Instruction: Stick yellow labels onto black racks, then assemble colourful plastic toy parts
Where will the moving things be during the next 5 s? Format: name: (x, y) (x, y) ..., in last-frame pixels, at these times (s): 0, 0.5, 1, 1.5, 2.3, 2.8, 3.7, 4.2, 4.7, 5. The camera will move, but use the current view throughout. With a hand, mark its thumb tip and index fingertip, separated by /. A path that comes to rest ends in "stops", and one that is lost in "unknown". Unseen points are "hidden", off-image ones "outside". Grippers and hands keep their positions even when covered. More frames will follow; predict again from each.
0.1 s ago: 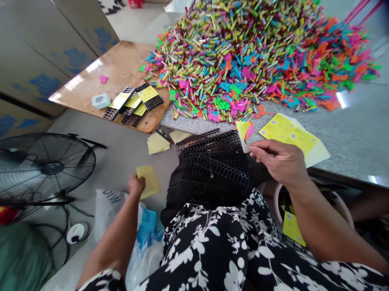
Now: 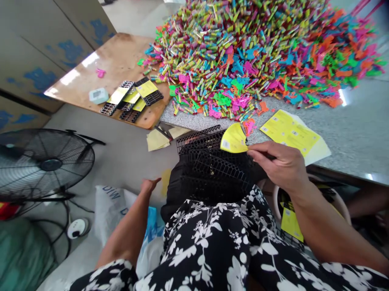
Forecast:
yellow label: (234, 140) (229, 170) (238, 160) (241, 159) (239, 156) (252, 148) (276, 135) (257, 132) (241, 129) (253, 132)
black plastic rack: (219, 166) (219, 166) (219, 166) (215, 173) (215, 169) (221, 173) (232, 166) (229, 158) (224, 161) (217, 148)
left hand: (158, 175)/(148, 171) (189, 204)/(196, 183) (195, 199)/(199, 172) (203, 183)/(202, 158) (206, 181)/(207, 157) (204, 176)/(207, 162) (209, 187)/(212, 156) (205, 180)/(209, 159) (200, 179)/(206, 158) (197, 174)/(197, 150)
right hand: (250, 154)/(247, 153) (242, 179)/(239, 178) (254, 173)/(251, 173) (256, 171)/(253, 169) (253, 171)/(248, 168) (267, 164)/(265, 161) (285, 158)/(285, 156) (268, 150)/(265, 148) (247, 144)/(244, 142) (261, 141)/(259, 140)

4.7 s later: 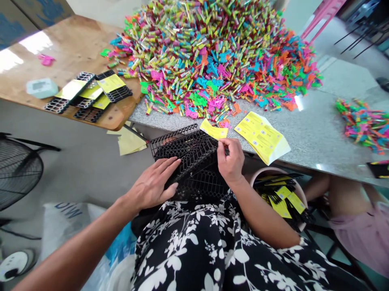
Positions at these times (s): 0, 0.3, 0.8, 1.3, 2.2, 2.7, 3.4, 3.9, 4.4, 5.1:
yellow label: (214, 130) (226, 133) (195, 162) (186, 162) (191, 159) (190, 160) (195, 157) (194, 167) (194, 170) (194, 177)
black plastic rack: (196, 164) (188, 150) (187, 168) (182, 169) (188, 164) (187, 165) (186, 168) (185, 162) (169, 167) (169, 167)
left hand: (175, 184)/(181, 161) (171, 179)/(171, 153) (180, 182)/(174, 146) (180, 183)/(175, 146) (180, 181)/(181, 156) (181, 181)/(180, 153) (181, 181)/(179, 149) (184, 185)/(181, 155) (175, 170)/(176, 178) (176, 181)/(179, 181)
right hand: (220, 144)/(218, 143) (233, 141)/(231, 141) (209, 174)/(203, 175) (201, 173)/(194, 173) (204, 171)/(199, 164) (204, 164)/(200, 165) (205, 168)/(199, 166) (203, 163)/(210, 164) (199, 181)/(207, 181) (207, 180)/(212, 179)

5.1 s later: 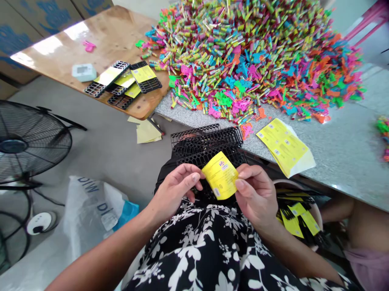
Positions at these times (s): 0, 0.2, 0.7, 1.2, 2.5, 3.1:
yellow label: (220, 175) (224, 178) (205, 169) (203, 162) (199, 160) (203, 160)
left hand: (202, 176)/(201, 176) (210, 186)/(213, 185) (192, 168)/(188, 176) (190, 164)/(189, 169) (192, 162)/(188, 167) (205, 178)/(207, 161)
right hand: (237, 182)/(240, 181) (238, 181)/(241, 181) (222, 171)/(224, 158) (219, 163)/(216, 160) (216, 165)/(212, 164) (215, 168)/(213, 163)

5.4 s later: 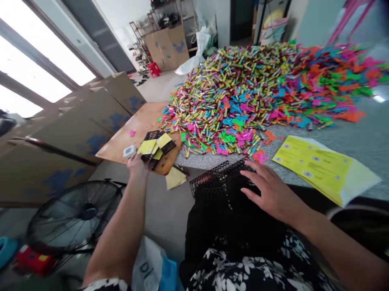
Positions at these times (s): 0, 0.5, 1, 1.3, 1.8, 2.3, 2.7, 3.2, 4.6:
sheet of yellow labels: (313, 166) (313, 166) (307, 155) (308, 155) (309, 155) (265, 161) (248, 215) (243, 218) (242, 216)
left hand: (141, 153)/(139, 150) (170, 148)/(169, 141) (156, 156)/(157, 147) (214, 197)/(210, 172) (226, 185)/(223, 172) (254, 189)/(253, 174) (241, 196)/(238, 187) (231, 189)/(216, 165) (228, 202)/(226, 208)
right hand: (243, 187)/(239, 172) (286, 176)/(285, 169) (308, 176)/(313, 166) (315, 173)/(311, 171) (310, 170)/(311, 174) (266, 199)/(262, 199) (256, 231)/(248, 180) (251, 235)/(242, 185) (256, 198)/(255, 201)

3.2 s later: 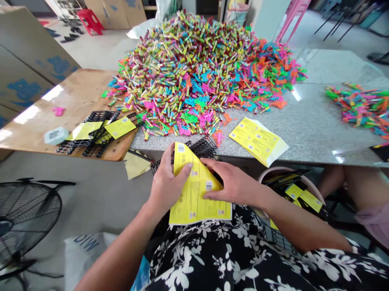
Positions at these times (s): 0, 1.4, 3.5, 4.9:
sheet of yellow labels: (198, 188) (194, 189) (187, 203) (186, 206)
left hand: (189, 165)/(175, 145) (185, 176)/(185, 183) (195, 188)/(193, 190) (192, 187)/(186, 197)
right hand: (204, 200)/(198, 160) (208, 169)/(208, 172) (188, 180)/(187, 180) (190, 177)/(188, 183)

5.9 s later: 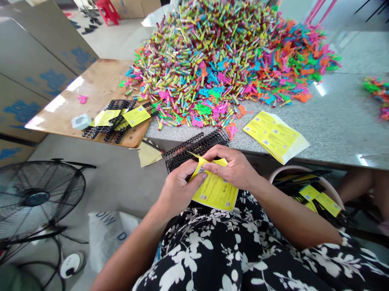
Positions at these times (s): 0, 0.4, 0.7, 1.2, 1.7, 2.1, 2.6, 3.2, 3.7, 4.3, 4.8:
sheet of yellow labels: (215, 186) (215, 186) (216, 189) (213, 186) (214, 191) (214, 190) (182, 184) (149, 261) (168, 234) (166, 223) (166, 258)
yellow label: hidden hidden hidden hidden hidden hidden (222, 137) (206, 179) (223, 155) (220, 165) (202, 177)
left hand: (205, 174)/(204, 178) (205, 173)/(206, 175) (207, 176)/(207, 177) (203, 171)/(203, 170) (204, 175)/(206, 175) (202, 177)/(205, 172) (166, 187)/(169, 178) (168, 197)/(170, 202) (181, 192)/(187, 173) (183, 179)/(180, 166) (187, 207)/(197, 181)
right hand: (203, 166)/(202, 163) (205, 165)/(201, 166) (205, 160)/(203, 165) (205, 167)/(201, 166) (207, 170)/(206, 168) (205, 167)/(205, 167) (234, 131)/(234, 135) (221, 183)/(213, 183) (241, 156)/(239, 154) (235, 169)/(231, 165) (214, 178)/(210, 177)

